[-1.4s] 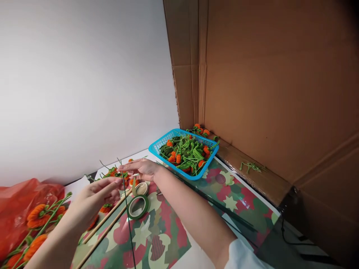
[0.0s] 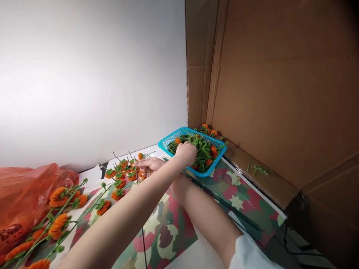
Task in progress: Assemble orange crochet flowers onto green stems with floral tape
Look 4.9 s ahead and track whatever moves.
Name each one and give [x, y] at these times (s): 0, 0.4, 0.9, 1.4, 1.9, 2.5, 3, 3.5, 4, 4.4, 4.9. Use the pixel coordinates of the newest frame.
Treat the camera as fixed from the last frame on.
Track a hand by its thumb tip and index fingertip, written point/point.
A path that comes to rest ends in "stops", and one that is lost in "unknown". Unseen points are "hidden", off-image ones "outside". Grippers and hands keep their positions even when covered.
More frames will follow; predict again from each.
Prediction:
long green wire stem: hidden [143, 231] [140, 231] [137, 231] [133, 230] [129, 232] [123, 235] [125, 235] [132, 232] [132, 230] [121, 236]
green crochet bud sprig: hidden [196, 153] [180, 143] [119, 167] [120, 170] [121, 169] [109, 164] [118, 165] [122, 164] [122, 162] [116, 163]
left hand: [195, 159]/[195, 157] [197, 154]/[196, 152] [176, 145]/[180, 145] [115, 171]/[120, 173] [115, 168]/[121, 168] [113, 166]/[122, 164] [111, 166]/[119, 164] [120, 168]/[123, 169] [122, 167]/[126, 169] [125, 171]/[130, 174] [124, 175]/[128, 178]

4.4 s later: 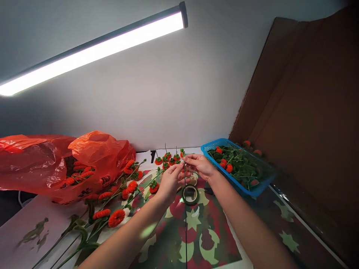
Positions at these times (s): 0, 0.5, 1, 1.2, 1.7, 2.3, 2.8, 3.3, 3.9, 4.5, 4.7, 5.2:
long green wire stem: [186, 215] [180, 216] [181, 215] [179, 216] [174, 216] [175, 216] [181, 214] [181, 214] [179, 214] [173, 215] [180, 215] [179, 214]
left hand: [186, 162]/[185, 166] [189, 165]/[186, 168] [189, 165]/[186, 163] [188, 165]/[186, 165] [188, 165]/[186, 168] [189, 163]/[188, 168] [192, 165]/[189, 169] [188, 164]/[189, 168] [188, 165]/[189, 169] [187, 165]/[189, 169] [191, 167]/[191, 172] [185, 165]/[187, 170]

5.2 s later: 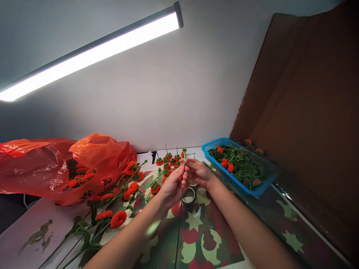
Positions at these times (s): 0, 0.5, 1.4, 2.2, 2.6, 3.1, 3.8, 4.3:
long green wire stem: [180, 215] [182, 215] [171, 215] [165, 214] [180, 216] [181, 215] [188, 216] [189, 219]
green crochet bud sprig: [185, 152] [185, 153] [188, 151] [189, 151] [190, 152] [188, 152] [185, 153] [179, 159]
left hand: [186, 165]/[188, 170] [189, 166]/[187, 171] [186, 165]/[186, 169] [186, 165]/[186, 170] [192, 169]/[190, 175] [187, 167]/[188, 172] [185, 164]/[186, 169] [175, 162]/[179, 160]
right hand: [187, 160]/[181, 162] [185, 160]/[183, 162] [185, 160]/[181, 161] [186, 162]/[179, 160] [186, 163]/[188, 165] [184, 163]/[183, 164] [185, 164]/[185, 168] [180, 172]/[182, 175]

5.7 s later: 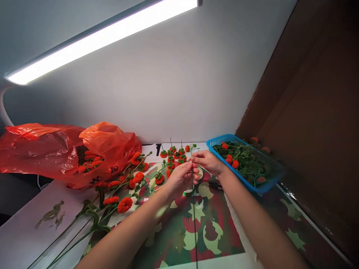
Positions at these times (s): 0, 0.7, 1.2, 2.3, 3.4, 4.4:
long green wire stem: [194, 208] [201, 212] [196, 213] [196, 213] [199, 215] [194, 211]
orange crochet flower head: hidden hidden [181, 155] [185, 151] [186, 151] [194, 150]
left hand: [193, 161]/[196, 170] [176, 168]/[175, 172] [183, 159]/[187, 162] [190, 160]/[186, 160] [198, 166]/[195, 169] [196, 163]/[193, 166]

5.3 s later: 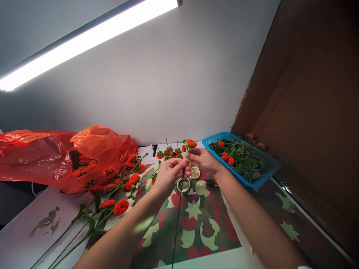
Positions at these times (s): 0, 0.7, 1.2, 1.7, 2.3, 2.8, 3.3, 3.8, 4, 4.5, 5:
long green wire stem: [179, 205] [173, 205] [176, 205] [175, 205] [172, 204] [179, 203] [164, 198] [160, 202] [166, 201] [164, 199] [168, 200]
green crochet bud sprig: [185, 143] [189, 139] [190, 140] [191, 141] [187, 140] [183, 145] [190, 144] [195, 140] [192, 139] [190, 141] [189, 144]
orange crochet flower head: [191, 143] [180, 139] [180, 142] [183, 142] [185, 145] [189, 145] [185, 141] [190, 143] [195, 145] [195, 141] [192, 141]
left hand: [190, 160]/[188, 165] [182, 156]/[181, 162] [182, 159]/[182, 164] [183, 159]/[184, 164] [188, 159]/[187, 165] [189, 161]/[189, 168] [181, 158]/[180, 165] [186, 159]/[185, 166] [185, 161]/[185, 167] [185, 158]/[185, 165] [188, 162]/[184, 169]
right hand: [186, 155]/[186, 156] [184, 153]/[185, 156] [184, 155]/[181, 154] [185, 154]/[181, 157] [183, 154]/[182, 157] [184, 158]/[187, 161] [183, 158]/[181, 162] [185, 156]/[185, 158] [187, 158]/[184, 161] [186, 156]/[186, 159] [184, 155]/[186, 158]

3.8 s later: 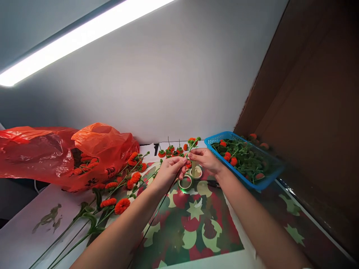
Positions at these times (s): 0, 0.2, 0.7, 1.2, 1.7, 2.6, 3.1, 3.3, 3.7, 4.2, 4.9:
long green wire stem: [162, 203] [168, 201] [166, 199] [170, 200] [170, 201] [173, 200] [162, 201] [161, 199] [158, 204] [179, 201] [175, 198]
green crochet bud sprig: [198, 140] [195, 138] [193, 140] [191, 144] [199, 137] [190, 136] [195, 143] [202, 140] [200, 136] [191, 135] [199, 134]
orange crochet flower head: [192, 142] [198, 145] [198, 141] [195, 140] [192, 140] [197, 138] [197, 140] [195, 136] [194, 138] [198, 137] [191, 132]

